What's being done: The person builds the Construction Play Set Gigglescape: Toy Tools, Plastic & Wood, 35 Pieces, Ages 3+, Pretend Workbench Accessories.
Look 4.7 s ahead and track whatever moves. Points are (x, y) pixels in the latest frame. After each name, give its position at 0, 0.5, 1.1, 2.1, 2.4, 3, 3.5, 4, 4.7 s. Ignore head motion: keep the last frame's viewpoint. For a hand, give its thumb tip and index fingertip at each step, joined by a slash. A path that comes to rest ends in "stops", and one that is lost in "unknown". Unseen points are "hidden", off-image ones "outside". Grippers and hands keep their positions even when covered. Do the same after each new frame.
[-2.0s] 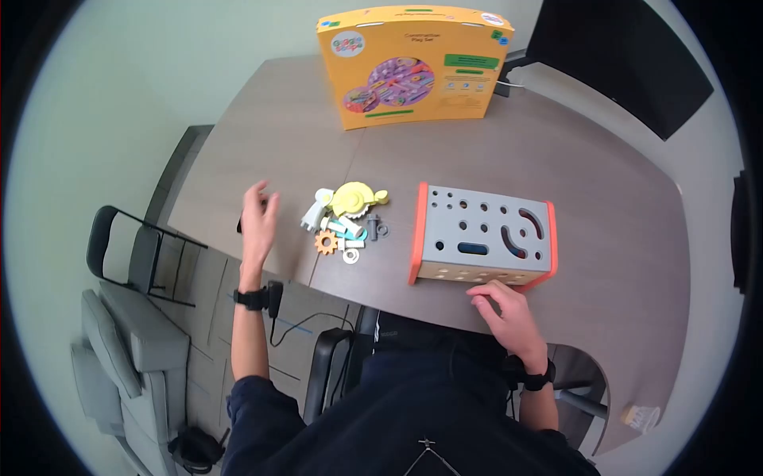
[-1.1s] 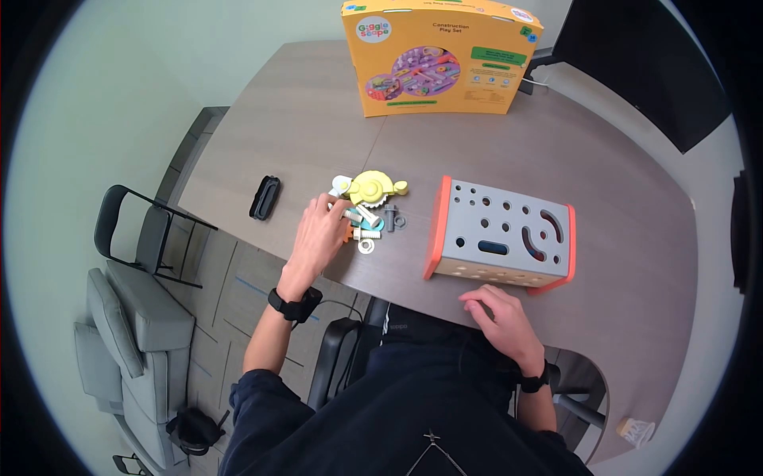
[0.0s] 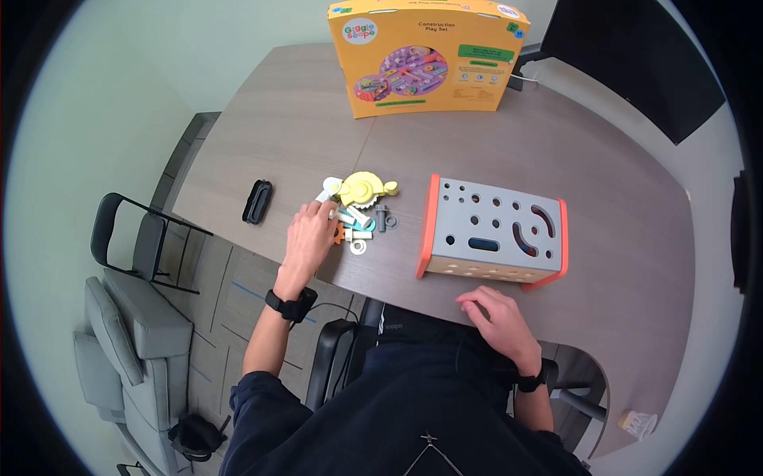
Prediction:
wooden toy toolbox with orange ends: (494, 232) (494, 232) (498, 202) (485, 217) (489, 238) stops
white toy bolt: (358, 236) (358, 236) (358, 236) (358, 236) (358, 236) (358, 236) (358, 236) (351, 240) (400, 256)
white toy nut: (358, 246) (358, 246) (358, 246) (358, 246) (358, 246) (358, 246) (358, 246) (360, 251) (467, 275)
left hand: (335, 218)/(332, 209) (336, 219)/(332, 205) (355, 235)/(355, 208) (404, 165)/(402, 139) (421, 231)/(419, 192) (400, 244)/(406, 222) (350, 247)/(350, 227) (342, 253)/(339, 231) (393, 267)/(394, 248)
right hand: (467, 307)/(462, 301) (487, 282)/(487, 247) (502, 254)/(520, 208) (595, 300)/(590, 250) (575, 298)/(550, 264) (574, 276)/(564, 252) (419, 332)/(417, 316) (370, 281)/(365, 260) (470, 280)/(464, 268)

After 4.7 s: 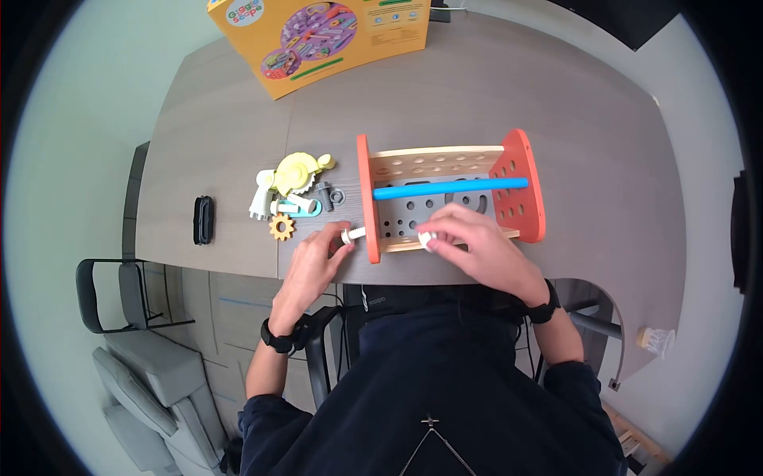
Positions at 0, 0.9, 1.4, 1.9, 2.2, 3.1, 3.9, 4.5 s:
left hand: (350, 247)/(345, 226) (349, 229)/(354, 232) (349, 233)/(353, 224) (351, 224)/(355, 239) (353, 235)/(355, 227) (348, 229)/(349, 230) (357, 226)/(358, 231) (357, 227)/(359, 230)
right hand: (432, 245)/(422, 232) (385, 229)/(384, 210) (382, 226)/(387, 223) stops

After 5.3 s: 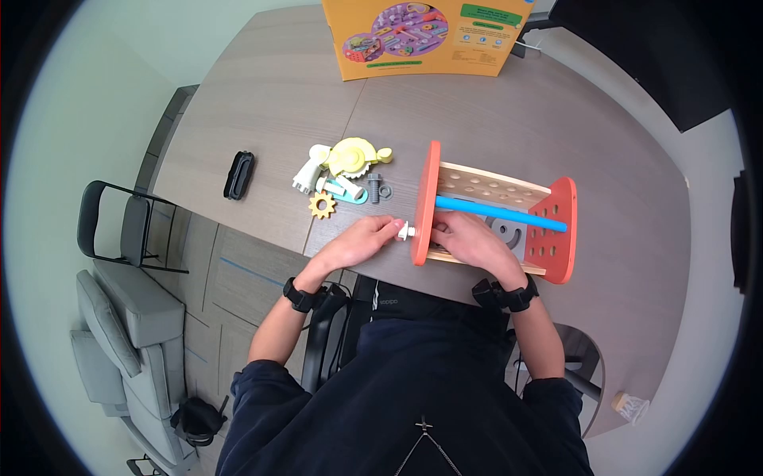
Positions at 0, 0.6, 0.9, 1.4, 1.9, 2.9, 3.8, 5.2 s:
left hand: (401, 225)/(398, 229) (401, 224)/(402, 228) (404, 231)/(400, 230) (405, 227)/(404, 231) (403, 227)/(406, 227) (406, 229)/(405, 226) (408, 235)/(407, 227) (405, 242)/(404, 230)

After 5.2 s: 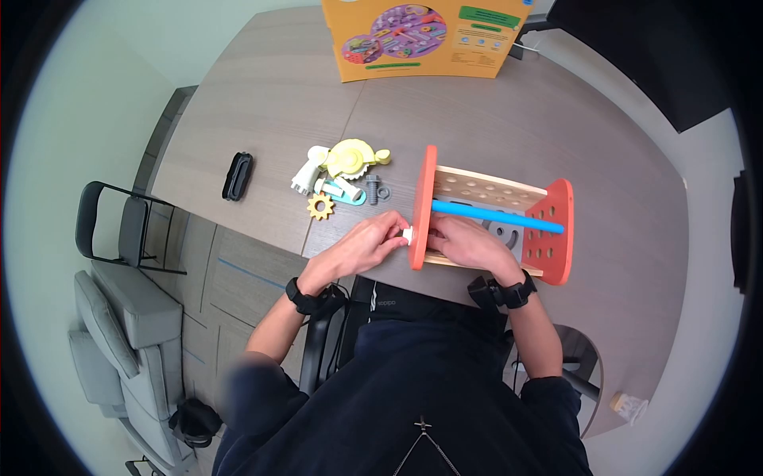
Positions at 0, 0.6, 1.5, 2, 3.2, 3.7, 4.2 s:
wooden toy toolbox with orange ends: (490, 219) (490, 219) (520, 207) (533, 244) (494, 196) (492, 195) (489, 192)
white toy bolt: (408, 236) (410, 236) (437, 222) (461, 210) (423, 152) stops
left hand: (403, 243)/(402, 232) (408, 234)/(408, 212) (536, 263)/(528, 152) (500, 364)/(549, 262) (434, 219)/(416, 159) (412, 210)/(409, 168) (345, 204)/(340, 187)
right hand: (421, 241)/(424, 233) (539, 253)/(528, 249) (595, 246)/(565, 218) (616, 264)/(595, 233) (565, 217)/(558, 194) stops

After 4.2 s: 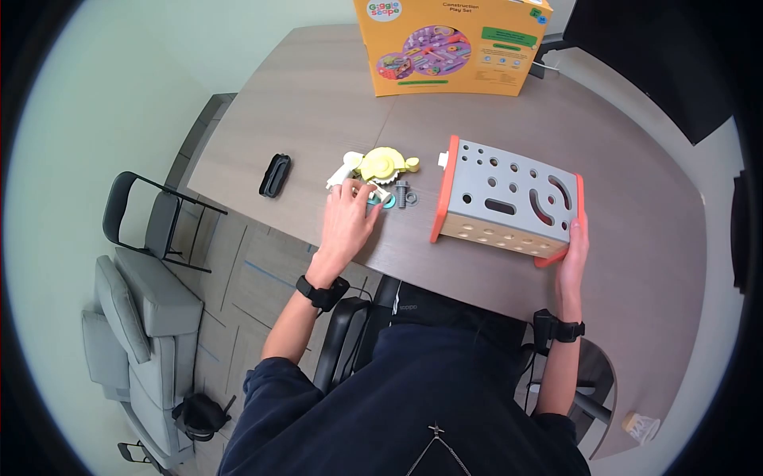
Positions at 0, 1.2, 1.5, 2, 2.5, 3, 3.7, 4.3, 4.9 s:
white split peg: (380, 193) (411, 250) (414, 253) (422, 255) (444, 256) (481, 268) (486, 246) (487, 239) (487, 237)
orange toy gear: (353, 206) (353, 206) (351, 209) (389, 235) (442, 253) (484, 263) (485, 249) (489, 235) (488, 230)
left hand: (376, 205)/(372, 189) (373, 230)/(360, 213) (362, 220)/(339, 203) (397, 251)/(375, 221) (437, 270)/(434, 238) (477, 286)/(492, 241) (485, 259)/(491, 209) (485, 242)/(489, 210) (424, 182)/(421, 161)
right hand: (578, 218)/(571, 199) (416, 252)/(405, 240) (422, 255)/(406, 245) (433, 256)/(413, 247) (450, 259)/(450, 234) (483, 272)/(486, 252) (488, 260)/(494, 243) (490, 247)/(499, 232) (499, 259)/(515, 243)

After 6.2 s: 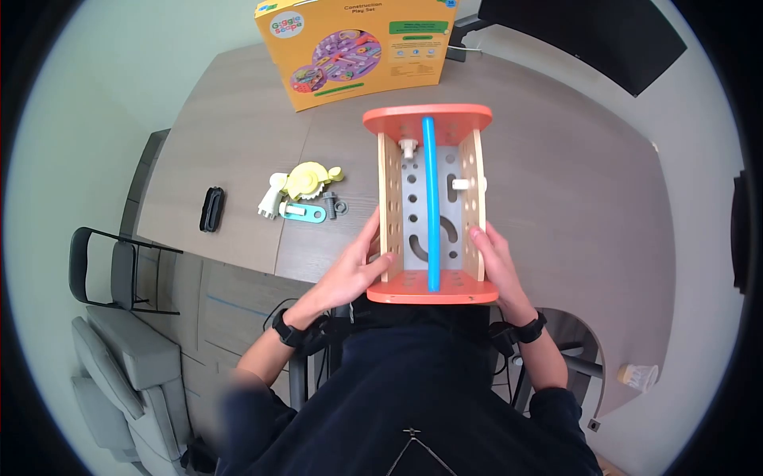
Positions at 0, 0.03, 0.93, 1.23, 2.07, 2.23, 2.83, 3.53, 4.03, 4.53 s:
wooden toy toolbox with orange ends: (430, 205) (431, 209) (425, 248) stops
white toy bolt: (408, 150) (408, 156) (404, 200) stops
white toy nut: (408, 144) (408, 150) (404, 195) stops
white split peg: (466, 183) (463, 189) (448, 234) stops
gray toy bolt: (330, 206) (330, 206) (330, 206) (333, 202) (435, 273) (465, 293) (497, 275) (476, 278) (471, 275) (466, 276)
gray toy nut: (341, 207) (341, 207) (341, 207) (341, 207) (341, 207) (341, 207) (342, 205) (397, 242) (440, 272) (443, 273)
left hand: (395, 253)/(384, 201) (394, 257)/(383, 204) (355, 244)/(350, 223) (334, 211)/(323, 191) (435, 301)/(474, 264) (435, 309)/(472, 269) (344, 213)/(345, 200) (409, 273)/(418, 261) (448, 277)/(444, 264) (451, 280)/(446, 265)
right hand: (470, 228)/(458, 217) (470, 229)/(456, 223) (459, 269)/(454, 274) (458, 271)/(453, 273) (465, 288)/(463, 272) (465, 296)/(464, 281) (504, 286)/(506, 274) (483, 286)/(484, 273) (478, 284)/(479, 271) (471, 283)/(472, 270)

